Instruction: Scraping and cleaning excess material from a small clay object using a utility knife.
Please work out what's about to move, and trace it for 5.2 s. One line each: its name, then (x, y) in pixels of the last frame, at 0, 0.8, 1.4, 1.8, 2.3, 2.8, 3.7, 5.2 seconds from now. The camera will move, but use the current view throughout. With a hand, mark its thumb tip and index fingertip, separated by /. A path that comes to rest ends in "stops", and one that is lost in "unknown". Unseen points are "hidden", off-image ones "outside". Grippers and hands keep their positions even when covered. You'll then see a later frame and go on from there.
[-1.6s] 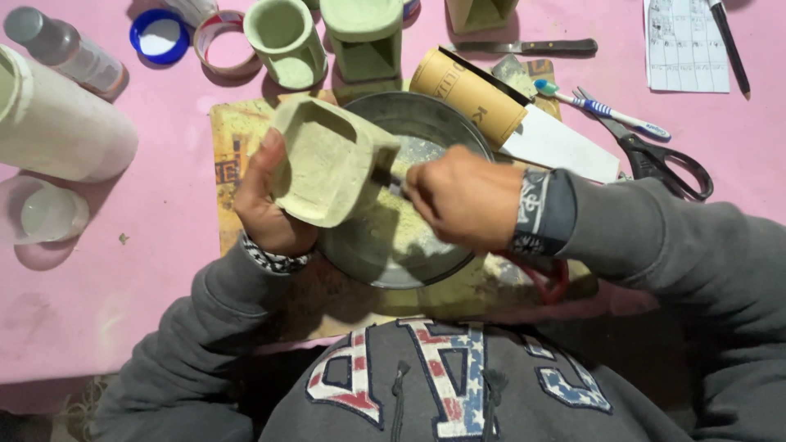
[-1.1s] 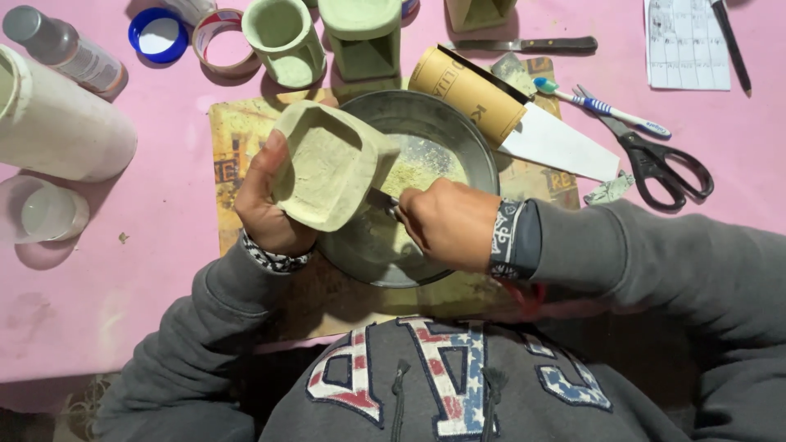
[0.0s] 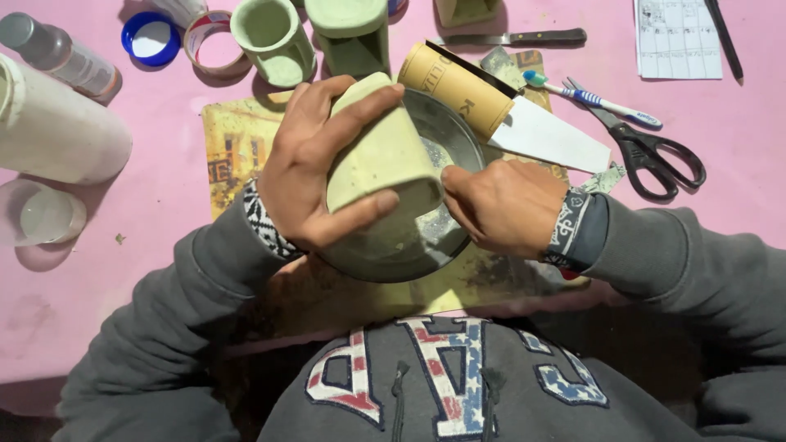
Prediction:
pale green square clay burner: (383, 160) (343, 141) (334, 142) (331, 151) (333, 149) (331, 146) (328, 147) (322, 152)
red utility knife: hidden (410, 168) (410, 178) (415, 171) (387, 182) (382, 182) (380, 188) (368, 199)
left hand: (387, 203)/(384, 94) (277, 106)/(333, 82) (269, 110)/(324, 82) (269, 118)/(330, 89) (269, 125)/(316, 94) (263, 122)/(304, 91) (256, 118)/(309, 89) (246, 125)/(305, 86)
right hand: (446, 199)/(461, 192) (456, 181)/(447, 171) (444, 189)/(438, 174) (428, 179)/(441, 175) (405, 193)/(408, 189) (410, 209)/(406, 196) (405, 205)/(404, 197) (418, 238)/(377, 192)

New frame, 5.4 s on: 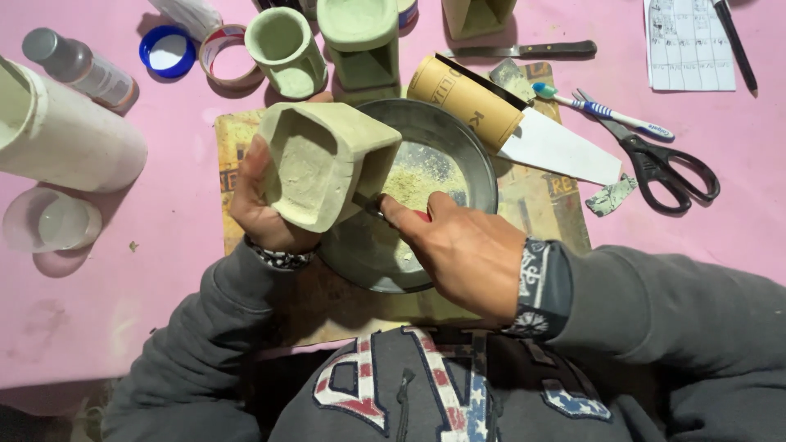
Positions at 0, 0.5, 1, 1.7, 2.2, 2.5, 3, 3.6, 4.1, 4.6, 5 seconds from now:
red utility knife: (377, 209) (386, 214) (389, 204) (377, 214) (377, 208) (376, 211) (402, 198) (411, 205) (417, 210) (414, 211) (422, 197)
right hand: (423, 248)/(387, 200) (430, 246)/(390, 204) (424, 232)/(392, 193) (421, 247)/(385, 207) (416, 247)/(386, 211) (411, 242)/(385, 205) (425, 220)/(409, 195) (420, 204)/(419, 202) (425, 204)/(428, 210) (424, 216)/(427, 212) (430, 191)/(438, 201)

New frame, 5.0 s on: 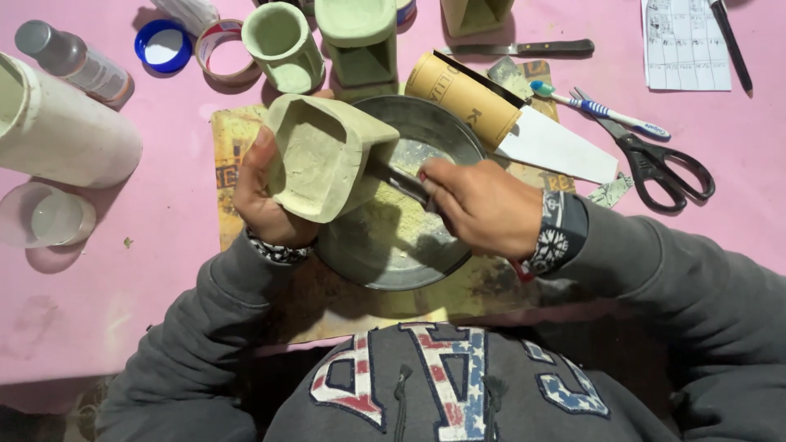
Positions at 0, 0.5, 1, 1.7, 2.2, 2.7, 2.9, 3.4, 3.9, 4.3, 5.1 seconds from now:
pale green square clay burner: (328, 155) (324, 156) (326, 157) (316, 150) (327, 156) (331, 157) (331, 155) (330, 158) (331, 162) (331, 165) (338, 170)
red utility knife: (418, 192) (402, 205) (416, 192) (414, 189) (399, 205) (404, 193) (406, 199) (404, 192) (403, 209) (404, 209) (409, 212)
left hand: (257, 131)/(307, 95) (253, 132)/(301, 97) (255, 132)/(306, 94) (242, 126)/(295, 88) (260, 133)/(305, 99) (269, 133)/(313, 102) (266, 132)/(312, 98) (266, 134)/(310, 101) (264, 133)/(322, 105) (262, 138)/(318, 102) (275, 145)/(333, 107)
right hand: (426, 185)/(434, 195) (412, 202)/(412, 208) (423, 181)/(430, 204) (418, 182)/(425, 201) (407, 200)/(409, 202) (412, 188)/(417, 188) (416, 194)/(418, 203) (409, 185)/(413, 186) (411, 201)/(418, 215) (412, 205)/(418, 211) (418, 207)/(423, 217)

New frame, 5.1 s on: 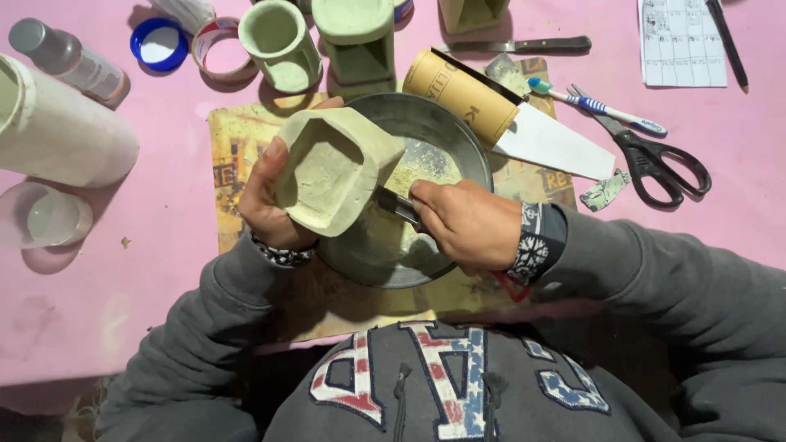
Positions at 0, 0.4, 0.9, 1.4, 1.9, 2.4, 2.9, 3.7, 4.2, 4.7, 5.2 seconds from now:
pale green square clay burner: (336, 168) (333, 169) (328, 168) (333, 167) (328, 165) (325, 162) (349, 165) (350, 140) (344, 139) (346, 158) (347, 152)
red utility knife: (408, 210) (405, 209) (403, 212) (406, 210) (407, 209) (411, 203) (416, 201) (410, 175) (502, 193) (508, 217) (492, 248)
left hand: (273, 143)/(331, 106) (270, 142)/(327, 105) (258, 143)/(318, 103) (264, 142)/(322, 103) (258, 139)/(315, 98) (258, 141)/(319, 93) (310, 162)/(336, 88) (296, 97)/(351, 84) (289, 89)/(345, 86) (292, 93)/(346, 98) (296, 106)/(341, 102)
right hand: (417, 205)/(421, 216) (412, 206)/(416, 210) (412, 212)/(417, 212) (413, 208)/(415, 211) (417, 212)/(418, 208) (419, 207)/(426, 207) (443, 223)/(411, 188) (449, 201)/(412, 169) (517, 211)/(478, 171) (525, 201)/(496, 210) (493, 231)/(473, 240)

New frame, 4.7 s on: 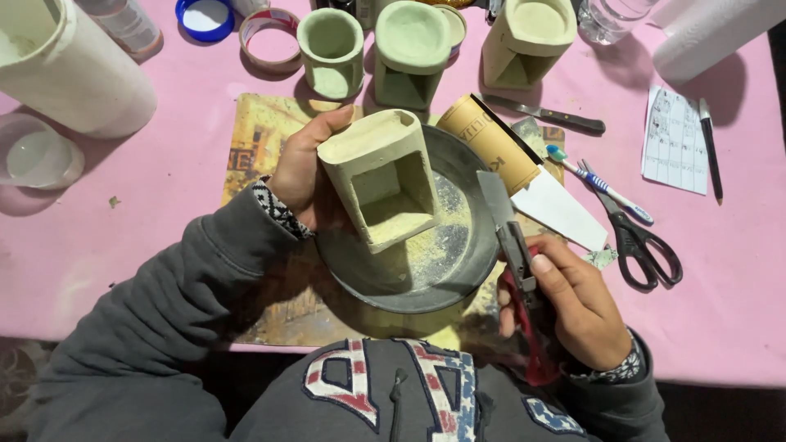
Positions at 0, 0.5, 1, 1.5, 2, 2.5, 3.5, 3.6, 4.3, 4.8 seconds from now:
pale green square clay burner: (378, 179) (382, 174) (389, 180) (387, 172) (380, 172) (382, 169) (373, 162) stops
red utility knife: (519, 270) (502, 297) (426, 272) (421, 249) (420, 237) (429, 224) (414, 234) (426, 215) (415, 228) (427, 212)
left hand: (345, 108)/(393, 125) (347, 120)/(387, 126) (353, 147)/(393, 150) (351, 139)/(391, 137) (337, 140)/(372, 135) (335, 137)/(374, 134) (320, 138)/(353, 127) (322, 138)/(359, 132) (321, 134)/(361, 124) (323, 137)/(356, 129)
right hand: (540, 261)/(507, 261) (507, 282)/(484, 285) (427, 266)/(434, 279) (415, 246)/(424, 261) (425, 243)/(434, 248) (435, 233)/(439, 235) (421, 236)/(424, 246) (427, 217)/(436, 233) (421, 230)/(429, 242) (431, 221)/(435, 222)

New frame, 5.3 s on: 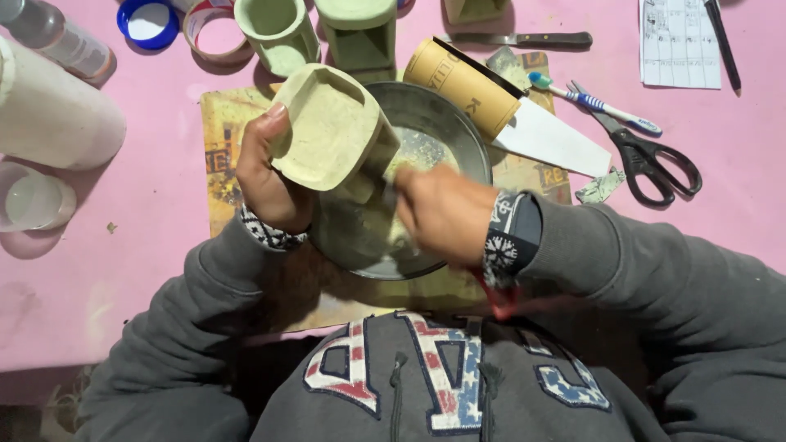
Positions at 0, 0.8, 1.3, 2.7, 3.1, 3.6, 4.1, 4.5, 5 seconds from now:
red utility knife: (389, 187) (392, 183) (392, 201) (389, 201) (388, 204) (391, 188) (386, 205) (396, 169) (390, 191)
left hand: (272, 113)/(311, 94) (277, 116)/(316, 97) (281, 120)/(320, 103) (275, 118)/(315, 102) (276, 117)/(315, 101) (273, 120)/(308, 103) (278, 121)/(318, 103) (272, 120)/(309, 104) (273, 122)/(300, 106)
right hand: (400, 197)/(405, 199) (398, 194)/(403, 196) (398, 204)/(408, 212) (387, 206)/(399, 213) (396, 208)/(404, 216) (394, 194)/(408, 204) (393, 210)/(404, 219) (400, 172)/(408, 180) (396, 193)/(406, 204)

